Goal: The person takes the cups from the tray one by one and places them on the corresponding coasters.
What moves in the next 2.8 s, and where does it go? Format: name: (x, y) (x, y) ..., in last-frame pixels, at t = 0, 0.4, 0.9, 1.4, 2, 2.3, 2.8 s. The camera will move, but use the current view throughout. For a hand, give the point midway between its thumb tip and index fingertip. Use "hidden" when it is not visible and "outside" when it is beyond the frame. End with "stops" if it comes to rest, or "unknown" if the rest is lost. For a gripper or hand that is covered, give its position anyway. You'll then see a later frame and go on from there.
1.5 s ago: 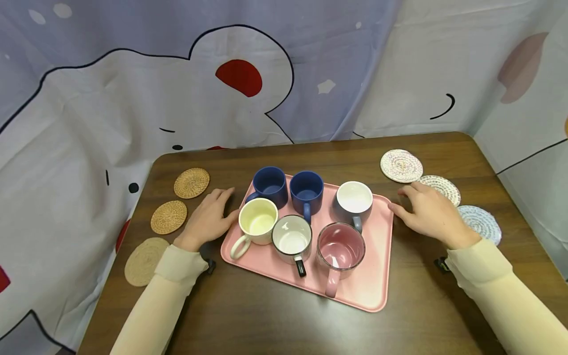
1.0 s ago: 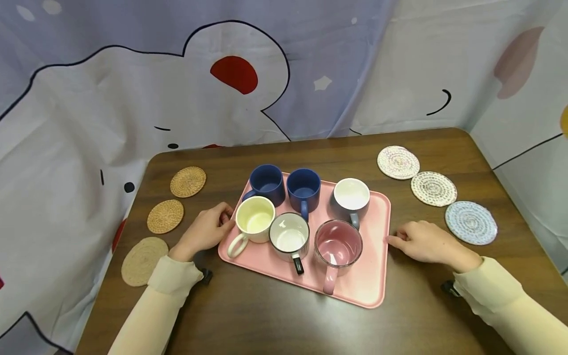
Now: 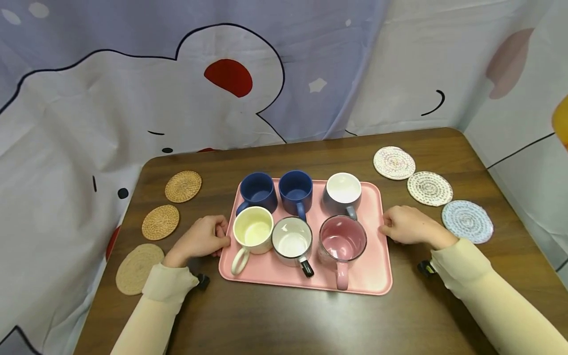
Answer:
white and pink speckled coaster: (394, 163) (394, 163) (394, 163) (394, 163) (393, 163) (392, 162) (379, 162)
left hand: (226, 237) (226, 250) (228, 245) (231, 231) stops
right hand: (380, 230) (382, 229) (381, 228) (381, 187) (381, 165) (382, 165) (369, 165)

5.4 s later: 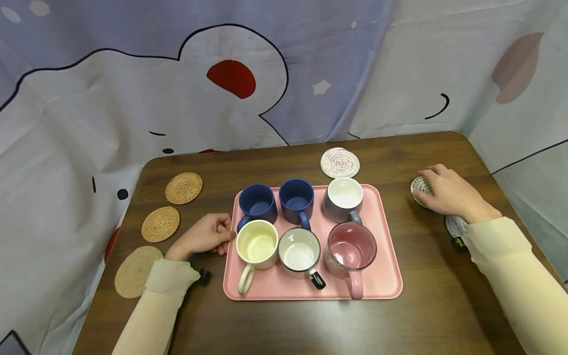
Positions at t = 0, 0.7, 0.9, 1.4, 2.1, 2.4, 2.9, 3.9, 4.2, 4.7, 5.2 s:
white and green speckled coaster: (432, 192) (429, 191) (424, 188) (405, 176) (389, 165) (384, 163) stops
right hand: (409, 183) (419, 195) (413, 192) (396, 179) (380, 170) (376, 168) (375, 167) (387, 169) (404, 180) (436, 206) (452, 224)

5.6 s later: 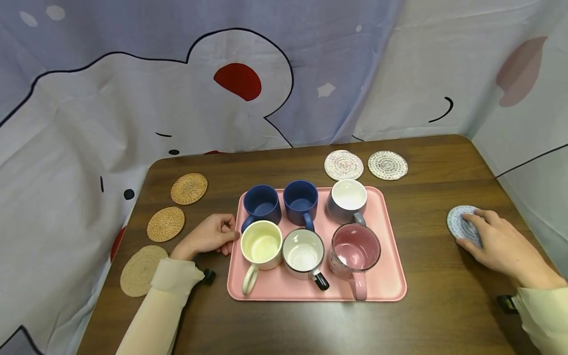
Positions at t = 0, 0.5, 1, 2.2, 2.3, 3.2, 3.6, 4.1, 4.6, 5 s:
light blue woven coaster: (472, 226) (460, 209) (445, 190) (433, 169) stops
right hand: (454, 226) (443, 211) (430, 192) (421, 172) (421, 172) (421, 170) (399, 181) (381, 211) (386, 229) (386, 228)

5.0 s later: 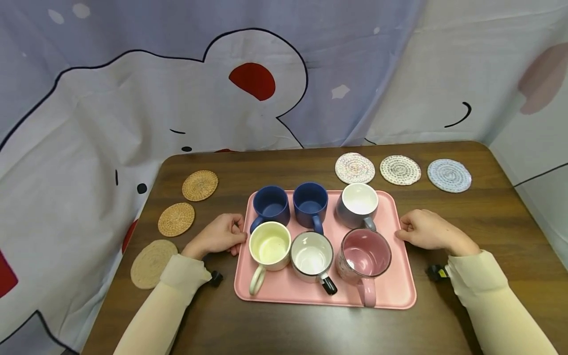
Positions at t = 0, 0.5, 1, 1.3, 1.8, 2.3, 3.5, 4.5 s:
brown rattan coaster: (200, 185) (200, 185) (200, 185) (201, 185) (207, 184) (234, 179) (285, 172) (295, 173)
left hand: (242, 235) (238, 226) (214, 184) (209, 180) (210, 181) (236, 179) (270, 176) (272, 175)

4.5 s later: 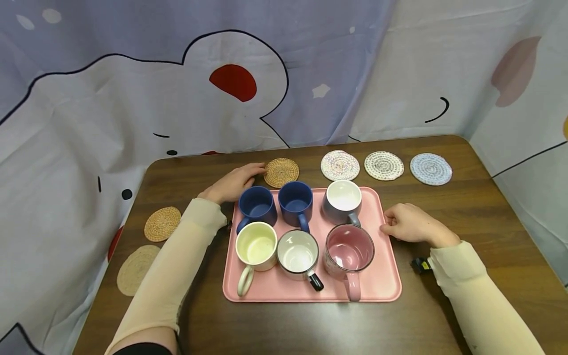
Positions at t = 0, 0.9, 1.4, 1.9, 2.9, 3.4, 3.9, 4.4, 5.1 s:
brown rattan coaster: (162, 224) (163, 224) (163, 223) (164, 224) (192, 208) (213, 194) (226, 184) (234, 181) (238, 178)
left hand: (258, 175) (195, 199) (169, 219) (167, 224) (194, 209) (213, 197) (226, 188) (236, 185) (238, 182)

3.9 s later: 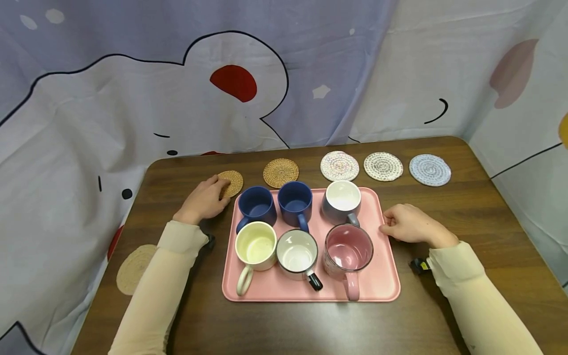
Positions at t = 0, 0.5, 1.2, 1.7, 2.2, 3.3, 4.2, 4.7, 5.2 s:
brown rattan coaster: (226, 184) (234, 181) (238, 178) stops
left hand: (226, 188) (236, 185) (238, 182) (238, 182) (238, 182) (234, 183) (184, 227) (160, 251) (159, 255)

